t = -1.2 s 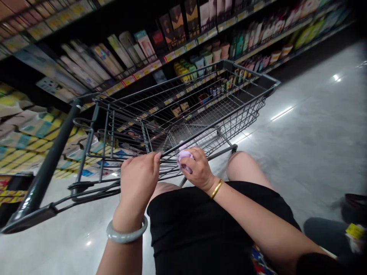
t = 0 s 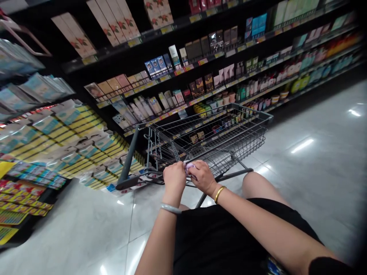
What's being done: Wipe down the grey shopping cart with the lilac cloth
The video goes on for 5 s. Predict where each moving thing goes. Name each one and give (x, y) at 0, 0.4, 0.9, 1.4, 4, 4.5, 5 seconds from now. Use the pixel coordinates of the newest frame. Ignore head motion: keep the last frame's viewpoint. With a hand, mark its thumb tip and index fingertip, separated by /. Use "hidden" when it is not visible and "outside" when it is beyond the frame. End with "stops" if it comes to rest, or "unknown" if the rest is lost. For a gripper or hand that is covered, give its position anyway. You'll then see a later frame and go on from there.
grey shopping cart: (201, 145) (201, 142) (203, 145) (204, 148) (200, 154) stops
lilac cloth: (190, 167) (197, 163) (195, 158) (205, 162) hidden hidden (193, 173)
left hand: (183, 165)/(182, 169) (189, 162)/(188, 165) (193, 167)/(192, 167) (199, 167)/(198, 167) (201, 194)/(195, 199) unknown
right hand: (190, 174)/(188, 172) (196, 167)/(192, 165) (200, 164)/(196, 162) (208, 164)/(205, 162) unknown

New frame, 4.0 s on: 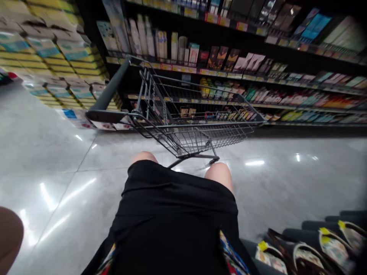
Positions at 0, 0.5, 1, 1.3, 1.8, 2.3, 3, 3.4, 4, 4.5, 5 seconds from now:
grey shopping cart: (186, 115) (186, 115) (186, 115) (189, 110) (186, 108) (186, 110) (200, 111) (203, 112) (211, 115) stops
lilac cloth: hidden hidden (173, 122) (150, 124) (148, 123) (143, 118) (168, 125) (188, 134) (204, 150) stops

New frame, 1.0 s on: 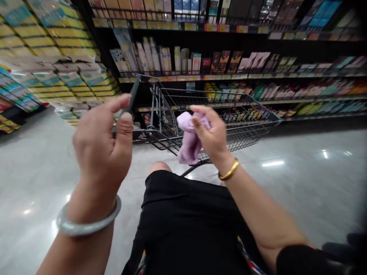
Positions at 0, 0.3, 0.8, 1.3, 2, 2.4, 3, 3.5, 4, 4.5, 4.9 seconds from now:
grey shopping cart: (204, 121) (201, 120) (199, 118) (199, 120) (213, 120) (216, 121) (223, 123) stops
lilac cloth: (190, 135) (165, 136) (163, 136) (160, 133) (185, 139) (205, 146) (220, 159) (221, 159) (221, 156) (218, 160) (226, 156)
left hand: (129, 119)/(131, 104) (146, 130)/(142, 134) (146, 133)/(146, 136) (158, 144)/(160, 144) (171, 149)/(173, 157) (185, 156)/(188, 163) (207, 158)/(205, 147) (208, 156)/(210, 145) (207, 154)/(206, 147) (208, 156)/(208, 152) (212, 155)/(205, 161)
right hand: (195, 117)/(191, 107) (160, 136)/(161, 132) (159, 128)/(159, 132) (157, 142)/(156, 140) (182, 148)/(180, 146) (203, 152)/(201, 149) (219, 162)/(219, 160) (222, 163)/(219, 161) (222, 163)/(221, 158) (219, 167)/(217, 163) (225, 162)/(224, 156)

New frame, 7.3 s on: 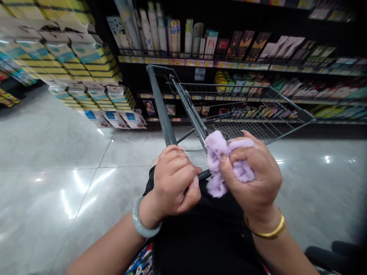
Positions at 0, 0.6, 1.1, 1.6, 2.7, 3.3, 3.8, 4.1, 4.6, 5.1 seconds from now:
grey shopping cart: (227, 118) (225, 118) (227, 115) (226, 113) (238, 115) (244, 117) (259, 124) (265, 125) (270, 125) (277, 131)
lilac cloth: (224, 162) (211, 182) (218, 166) (210, 162) (250, 191) (263, 191) (292, 197) (311, 212) (284, 177) (281, 185)
left hand: (195, 177)/(201, 178) (194, 177)/(198, 180) (194, 177)/(200, 179) (194, 179)/(200, 178) (218, 171)/(228, 164) (232, 152)/(228, 156) (275, 171)/(264, 170) (272, 150)/(258, 152) (259, 137)/(237, 144) (264, 154)/(241, 161)
right hand: (218, 163)/(225, 166) (212, 174)/(217, 178) (212, 159)/(217, 164) (203, 176)/(204, 159) (243, 189)/(256, 188) (258, 185)/(263, 180) (289, 200)/(293, 193) (316, 208)/(319, 203) (284, 183)/(286, 175) (280, 189)/(281, 182)

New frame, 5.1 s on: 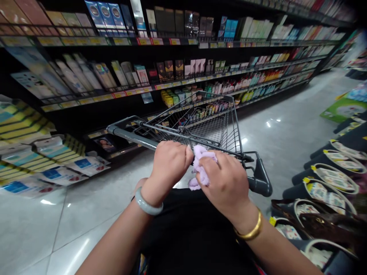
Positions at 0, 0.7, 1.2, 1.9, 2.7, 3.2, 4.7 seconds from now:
grey shopping cart: (192, 130) (188, 134) (177, 134) (162, 137) (160, 139) (158, 139) (157, 140)
lilac cloth: (201, 164) (215, 170) (212, 163) (191, 160) (185, 163) (189, 168) (201, 168)
left hand: (190, 148)/(183, 160) (194, 160)/(188, 170) (187, 159)/(181, 166) (181, 159)/(174, 165) (180, 163)/(174, 168) (179, 165)/(173, 171) (179, 167)/(172, 173)
right hand: (202, 167)/(201, 162) (212, 171)/(213, 167) (211, 164)/(211, 156) (196, 157)/(196, 151) (188, 162)/(188, 156) (190, 160)/(190, 153) (206, 173)/(207, 171)

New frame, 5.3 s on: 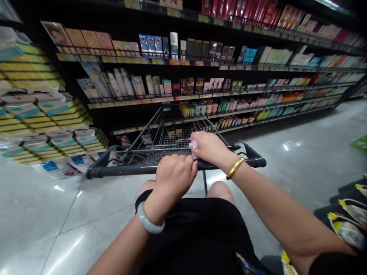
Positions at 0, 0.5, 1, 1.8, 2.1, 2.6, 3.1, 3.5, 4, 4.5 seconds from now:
lilac cloth: (194, 147) (193, 149) (205, 152) (223, 157) (209, 167) (200, 164) (201, 162) (211, 159) (201, 162) (222, 163)
left hand: (196, 163)/(189, 166) (195, 164)/(188, 168) (195, 164)/(188, 168) (194, 164)/(188, 168) (195, 166)/(187, 169) (193, 165)/(187, 167) (193, 164)/(188, 168) (172, 163)/(165, 170) (182, 163)/(175, 169) (182, 177)/(176, 181)
right hand: (194, 146)/(194, 144) (196, 148)/(193, 146) (209, 149)/(207, 146) (220, 165)/(219, 159) (212, 174)/(210, 167) (202, 168)/(200, 158) (201, 164)/(199, 156) (212, 157)/(212, 151) (201, 161)/(201, 154) (224, 161)/(223, 154)

